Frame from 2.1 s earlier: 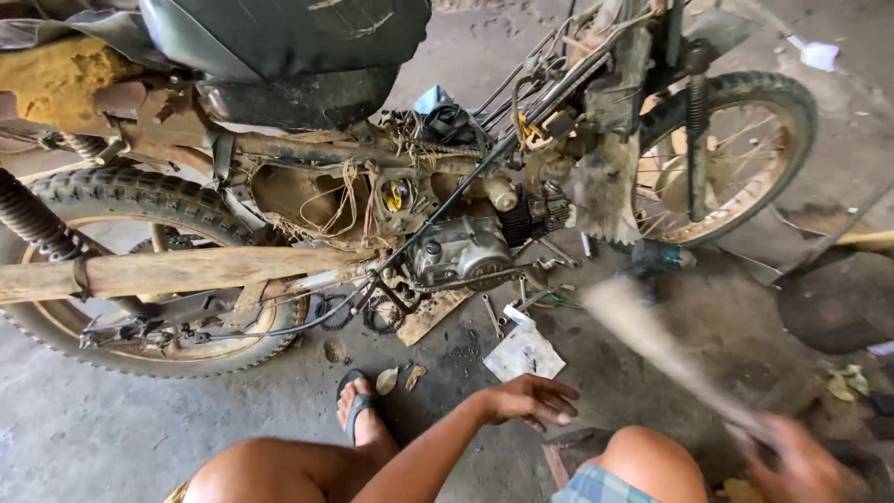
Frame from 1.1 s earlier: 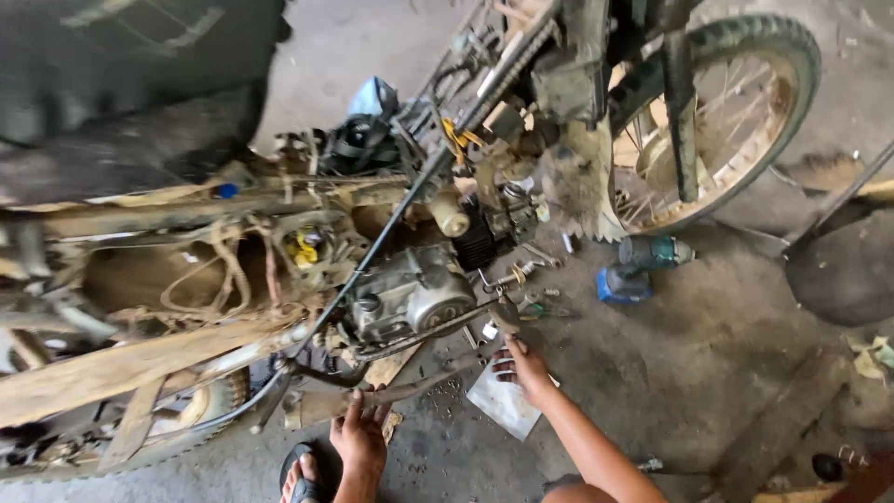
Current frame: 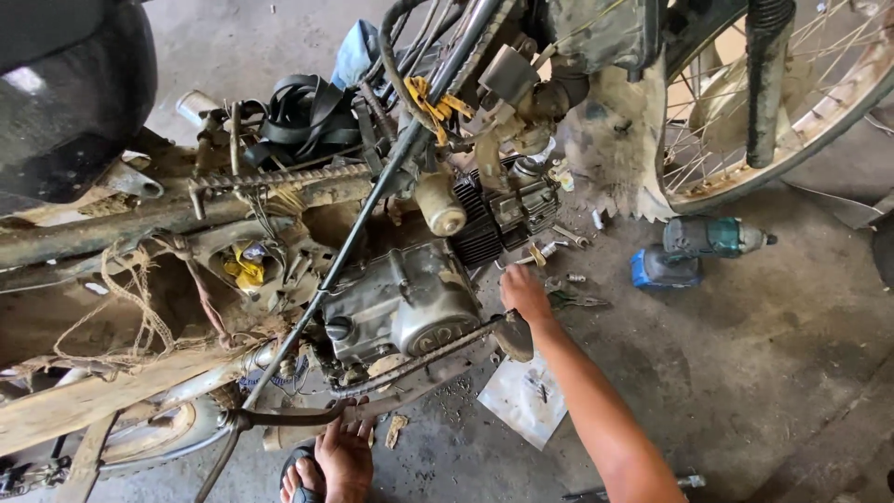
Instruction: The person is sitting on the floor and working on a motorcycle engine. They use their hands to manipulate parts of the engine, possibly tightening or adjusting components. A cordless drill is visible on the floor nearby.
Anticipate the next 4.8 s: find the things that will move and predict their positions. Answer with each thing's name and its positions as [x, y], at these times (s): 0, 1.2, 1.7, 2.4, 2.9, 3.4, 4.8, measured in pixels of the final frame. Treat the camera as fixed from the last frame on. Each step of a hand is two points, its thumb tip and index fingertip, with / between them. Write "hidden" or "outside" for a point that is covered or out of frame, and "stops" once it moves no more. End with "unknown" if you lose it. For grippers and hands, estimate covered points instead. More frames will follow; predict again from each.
curved metal exhaust pipe: [416, 387] [443, 398] [500, 405] [512, 406] [517, 408] [528, 410] [528, 410]
small dark gasket ring: hidden hidden [603, 355] [624, 347] stops
left hand: [334, 414]/[341, 400] [381, 399]/[379, 391] [452, 393]/[453, 403] [506, 403]/[508, 423] [484, 387]/[493, 409] [540, 416]/[534, 423] [507, 268]/[500, 259]
right hand: [505, 284]/[508, 281] [546, 347]/[545, 335] [605, 353]/[606, 350] [520, 339]/[525, 313] [574, 261]/[579, 259] [550, 250]/[553, 248] [530, 263]/[529, 256]

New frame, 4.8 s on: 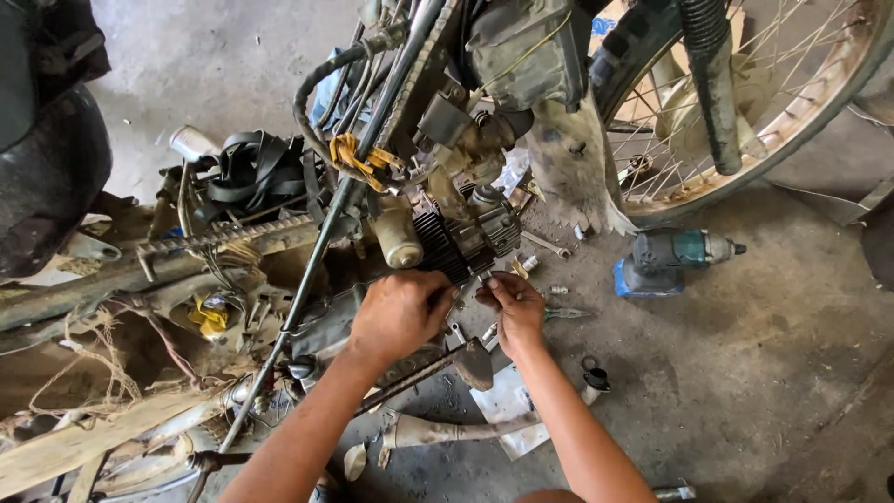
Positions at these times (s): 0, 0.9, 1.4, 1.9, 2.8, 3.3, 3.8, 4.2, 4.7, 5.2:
small silver stud bolt: [483, 278] [485, 278] [484, 278] [477, 287] [474, 286] [483, 276] [471, 271] stops
left hand: [450, 296]/[446, 287] [450, 296]/[445, 288] [449, 298]/[445, 289] [450, 295]/[446, 289] [449, 295]/[445, 288] [450, 292]/[445, 285] [447, 289]/[441, 286] [444, 279]/[434, 280] stops
right hand: [495, 281]/[494, 274] [493, 279]/[487, 278] [494, 281]/[489, 279] [491, 279]/[485, 273] [490, 279]/[484, 278] [491, 276]/[485, 277] [484, 274]/[488, 277] [479, 267]/[484, 270] [480, 266]/[477, 269] [473, 271]/[477, 271]

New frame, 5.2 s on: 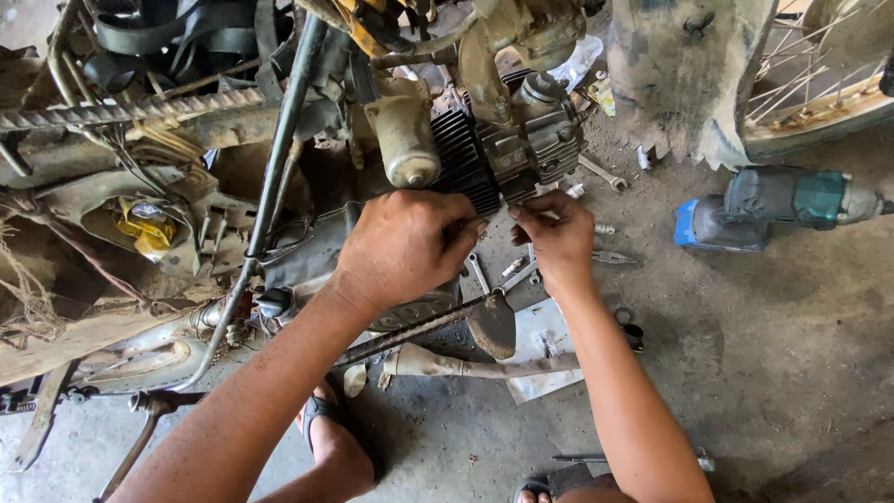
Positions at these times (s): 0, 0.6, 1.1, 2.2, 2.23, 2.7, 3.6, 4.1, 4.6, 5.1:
left hand: [478, 230]/[466, 225] [475, 232]/[469, 222] [477, 230]/[471, 220] [508, 234]/[496, 228] [509, 233]/[496, 227] [513, 226]/[503, 218] [505, 227]/[497, 223] [504, 232]/[496, 223] stops
right hand: [514, 211]/[518, 212] [503, 197]/[503, 194] [502, 196]/[502, 196] [502, 204]/[505, 199] [501, 203]/[504, 199] [504, 203]/[506, 196] [513, 201]/[519, 194] [508, 208]/[512, 199] [505, 212]/[508, 198] [517, 205]/[500, 203]

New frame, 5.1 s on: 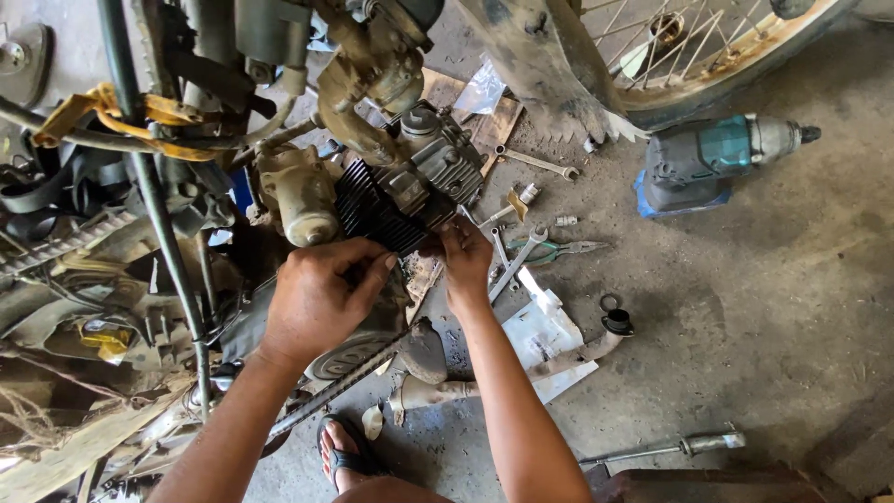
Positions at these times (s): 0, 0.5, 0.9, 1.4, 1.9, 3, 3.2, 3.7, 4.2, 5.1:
curved metal exhaust pipe: [531, 374] [531, 374] [531, 374] [531, 374] [531, 374] [531, 374] [531, 374] [548, 380] [550, 376] [556, 319]
left hand: [387, 263]/[380, 255] [382, 267]/[378, 258] [377, 269]/[376, 259] [373, 271]/[373, 260] [368, 274]/[369, 263] outside [527, 432]/[533, 433] [482, 392]/[491, 407] [477, 387]/[489, 401] [441, 365]/[447, 364]
right hand: [449, 218]/[437, 220] [444, 225]/[438, 218] [448, 223]/[444, 219] [452, 222]/[441, 225] [454, 222]/[451, 225] [466, 226]/[473, 220] [473, 230]/[481, 221] [474, 231]/[472, 211] [497, 246]/[502, 243] [649, 317]/[678, 313]

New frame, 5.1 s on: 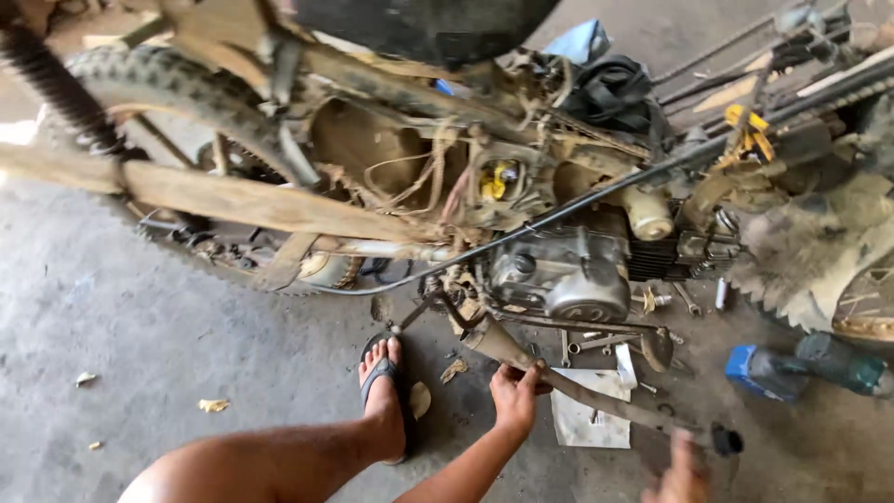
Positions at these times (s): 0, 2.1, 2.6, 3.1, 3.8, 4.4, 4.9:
curved metal exhaust pipe: [587, 395] hidden [488, 371] [534, 348] [563, 334] [559, 337] [560, 325]
left hand: [536, 365]/[535, 368] [439, 288]/[429, 281] [434, 275]/[419, 269] [437, 271]/[431, 283] [442, 271]/[428, 285] [443, 280]/[425, 278] [445, 268]/[418, 265]

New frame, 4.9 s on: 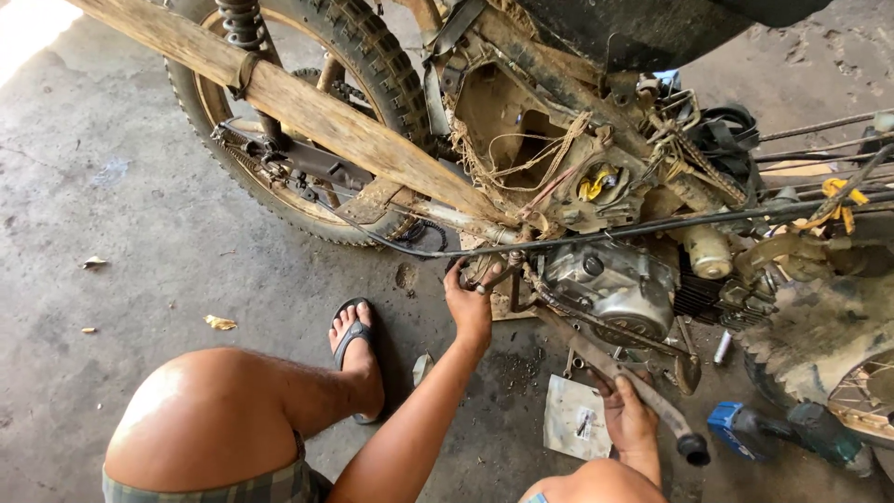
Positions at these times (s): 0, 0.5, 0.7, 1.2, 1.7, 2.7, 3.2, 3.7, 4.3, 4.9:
curved metal exhaust pipe: [587, 351] [595, 362] [579, 365] [565, 346] [576, 350] [601, 365] [607, 361] [614, 358] [617, 359] [618, 349]
small dark gasket ring: [662, 451] [662, 451] [662, 451] [662, 451] [662, 451] [674, 388] [681, 355] [691, 352] hidden hidden
left hand: [497, 268]/[467, 259] [474, 276]/[471, 273] [478, 280]/[475, 277] [486, 289]/[471, 285] [553, 341]/[552, 338] [537, 349]/[541, 342] [535, 349]/[539, 343] [544, 346]/[547, 339] [546, 347]/[549, 341] [553, 350]/[551, 334]
right hand: [616, 384]/[619, 377] [615, 379]/[611, 372] [636, 392]/[640, 382] [635, 372]/[632, 367] [613, 380]/[607, 373] [683, 377]/[688, 367] [656, 365]/[656, 355] [667, 359]/[672, 349] [672, 362]/[674, 353] [668, 344]/[665, 344]

